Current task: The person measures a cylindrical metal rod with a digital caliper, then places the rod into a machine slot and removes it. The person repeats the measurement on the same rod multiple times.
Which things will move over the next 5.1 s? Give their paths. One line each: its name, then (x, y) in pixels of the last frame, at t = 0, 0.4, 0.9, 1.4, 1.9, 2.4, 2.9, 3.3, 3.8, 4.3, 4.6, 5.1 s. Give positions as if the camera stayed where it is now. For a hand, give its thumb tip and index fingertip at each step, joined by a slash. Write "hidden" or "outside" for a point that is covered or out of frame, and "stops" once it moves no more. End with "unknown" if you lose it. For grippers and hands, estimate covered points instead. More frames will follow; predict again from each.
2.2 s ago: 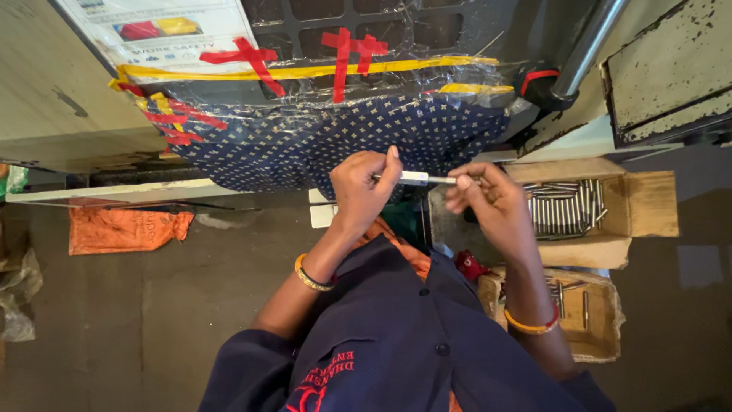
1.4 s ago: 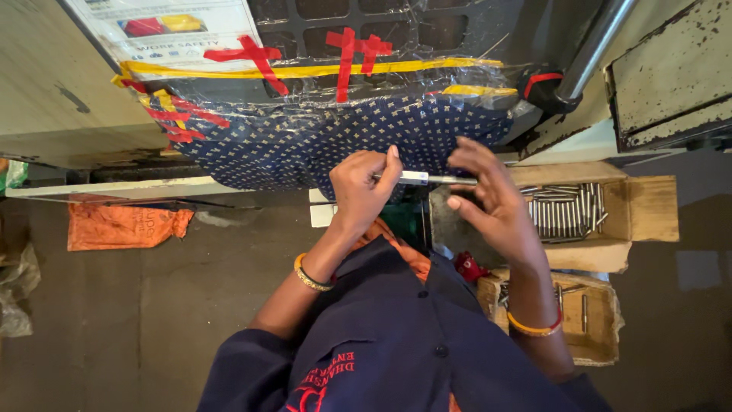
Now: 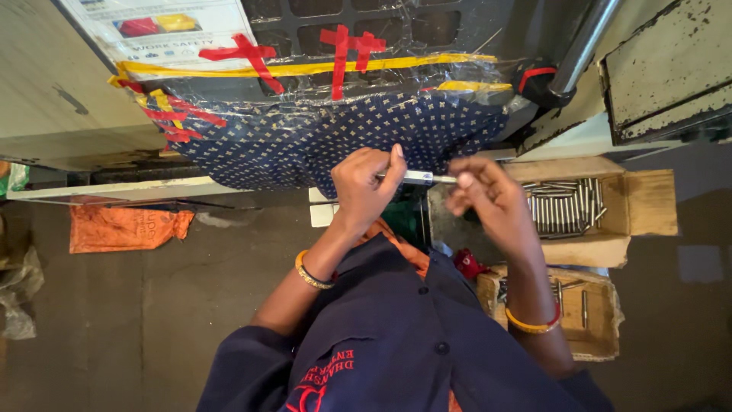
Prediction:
cylindrical steel rod: (453, 180) (455, 184) (458, 183) (458, 187) (457, 188) (456, 189) (455, 190) (455, 190) (455, 191) (453, 191) (453, 195) (453, 198)
left hand: (401, 148)/(390, 172) (405, 149)/(392, 173) (408, 148)/(392, 174) (408, 151)/(395, 175) (407, 152)/(393, 177) (407, 152)/(395, 178) (406, 153)/(392, 180) (408, 153)/(394, 180) (407, 155)/(395, 180) (406, 151)/(396, 176) (409, 150)/(401, 173) (414, 155)/(406, 173)
right hand: (463, 181)/(453, 172) (457, 182)/(450, 177) (455, 203)/(464, 166) (453, 192)/(454, 175) (452, 200)/(456, 172) (449, 195)/(449, 177) (449, 202)/(452, 177) (446, 200)/(451, 183) (450, 198)/(450, 183) (443, 206)/(447, 183) (445, 201)/(450, 185) (456, 186)/(443, 200)

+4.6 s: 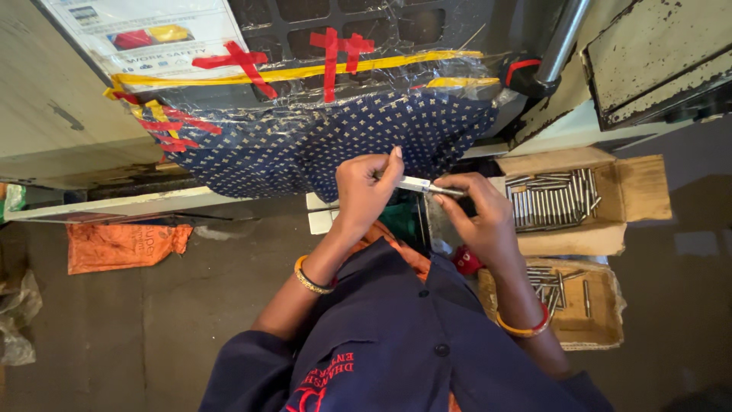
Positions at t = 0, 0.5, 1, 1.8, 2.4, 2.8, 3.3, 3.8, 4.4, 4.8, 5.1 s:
hexagonal metal gauge: (405, 182) (408, 186) (409, 181) (405, 184) (392, 175) (371, 167) (357, 139) (354, 134) (347, 127) (343, 123) (338, 123)
cylindrical steel rod: (446, 192) (447, 195) (449, 189) (448, 192) (446, 174) (425, 174) (423, 149) (424, 145) (417, 141) (418, 133) (410, 136)
left hand: (400, 149)/(394, 173) (405, 154)/(398, 172) (405, 148)/(396, 167) (401, 152)/(391, 174) (372, 162)/(383, 168) (351, 153)/(368, 158) (335, 126)/(354, 128) (333, 118)/(352, 122) (325, 109)/(347, 116) (321, 108)/(342, 113) (315, 107)/(336, 113)
right hand: (438, 198)/(442, 182) (449, 183)/(438, 198) (453, 196)/(448, 172) (439, 208)/(444, 177) (439, 201)/(443, 172) (425, 194)/(424, 180) (424, 156)/(422, 145) (420, 148)/(420, 132) (405, 152)/(407, 139) (409, 135)/(404, 127) (416, 131)/(412, 126)

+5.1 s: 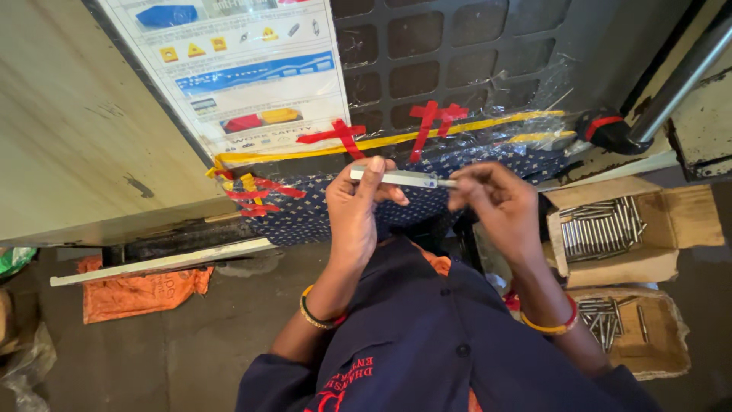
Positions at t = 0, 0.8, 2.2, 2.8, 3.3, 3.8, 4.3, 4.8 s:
hexagonal metal gauge: (393, 176) (401, 181) (418, 200) (428, 209) (436, 212) (439, 214) (434, 213) (440, 210)
cylindrical steel rod: (456, 184) (468, 190) (482, 202) (495, 214) (501, 216) (499, 218) (503, 220) (504, 213)
left hand: (374, 163)/(390, 167) (382, 167)/(398, 171) (400, 189)/(413, 190) (409, 195)/(423, 198) (417, 200)/(432, 202) stops
right hand: (462, 180)/(457, 175) (458, 205)/(462, 175) (482, 202)/(479, 191) (490, 216)/(489, 201) (492, 231)/(503, 203) (509, 212)/(495, 213) (500, 232)/(502, 213) (512, 210)/(503, 207)

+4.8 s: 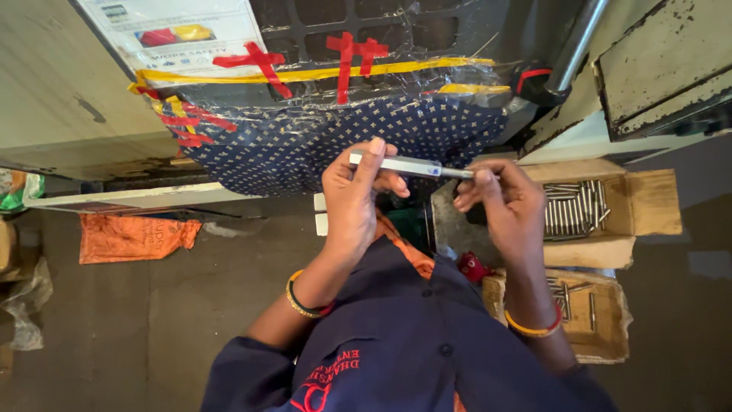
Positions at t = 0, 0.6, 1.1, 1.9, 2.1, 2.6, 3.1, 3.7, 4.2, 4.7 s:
right hand: (477, 171)/(469, 168) (476, 171)/(470, 170) (468, 189)/(476, 173) (478, 172)/(473, 169) (472, 184)/(474, 168) (480, 178)/(473, 168) (470, 181)/(471, 166) (469, 188)/(472, 168) (472, 177)/(469, 170) (473, 191)/(474, 168)

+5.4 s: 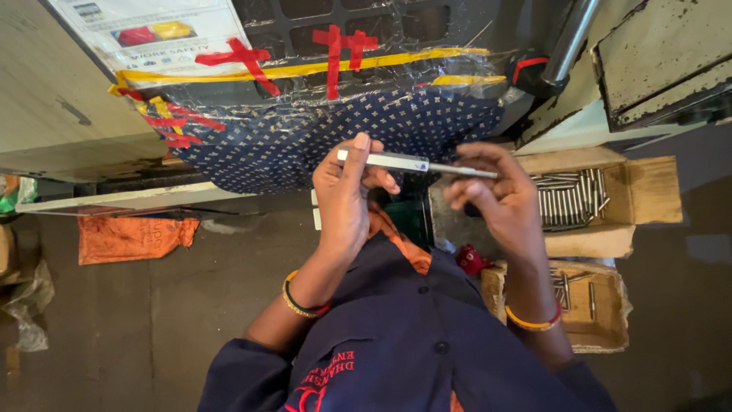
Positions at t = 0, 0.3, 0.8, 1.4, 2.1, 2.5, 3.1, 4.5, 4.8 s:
left hand: (358, 141)/(378, 149) (357, 141)/(377, 149) (353, 141)/(374, 147) (353, 142)/(373, 149) (352, 140)/(372, 147) (351, 140)/(373, 147) (351, 140)/(373, 148) (363, 127)/(385, 139) (365, 127)/(388, 138)
right hand: (466, 183)/(465, 159) (468, 165)/(457, 169) (460, 181)/(464, 160) (466, 175)/(460, 165) (470, 170)/(459, 166) (465, 177)/(464, 166) (469, 170)/(465, 168) (480, 167)/(478, 159) (481, 171)/(482, 163)

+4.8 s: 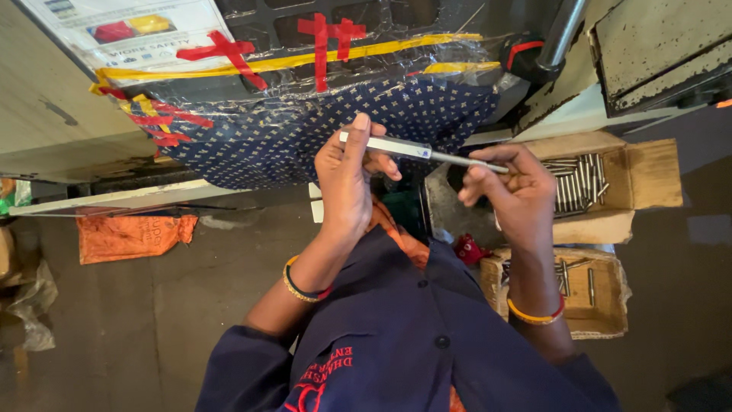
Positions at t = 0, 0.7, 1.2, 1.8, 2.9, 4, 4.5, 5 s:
hexagonal metal gauge: (385, 144) (404, 144) (426, 138) (415, 155) outside outside (473, 15) (394, 41)
cylindrical steel rod: (469, 162) (483, 165) (504, 168) (571, 244) hidden hidden hidden hidden
cylindrical steel rod: hidden hidden hidden hidden hidden (482, 238) (485, 195) (511, 135)
sliding machine door with taped window and handle: (320, 56) (320, 56) (320, 56) (320, 56) (320, 56) (327, 53) (264, 66) (202, 82)
left hand: (357, 122)/(382, 133) (379, 121)/(399, 131) (403, 114)/(423, 127) (413, 100)/(411, 133) outside outside/(566, 2) (512, 9)/(498, 24) (433, 27)/(424, 43)
right hand: (477, 164)/(478, 156) (486, 171)/(487, 157) (518, 162)/(504, 176) (559, 247)/(570, 242) (540, 178)/(537, 151) (480, 239)/(473, 230) (483, 204)/(492, 189) (517, 141)/(530, 119)

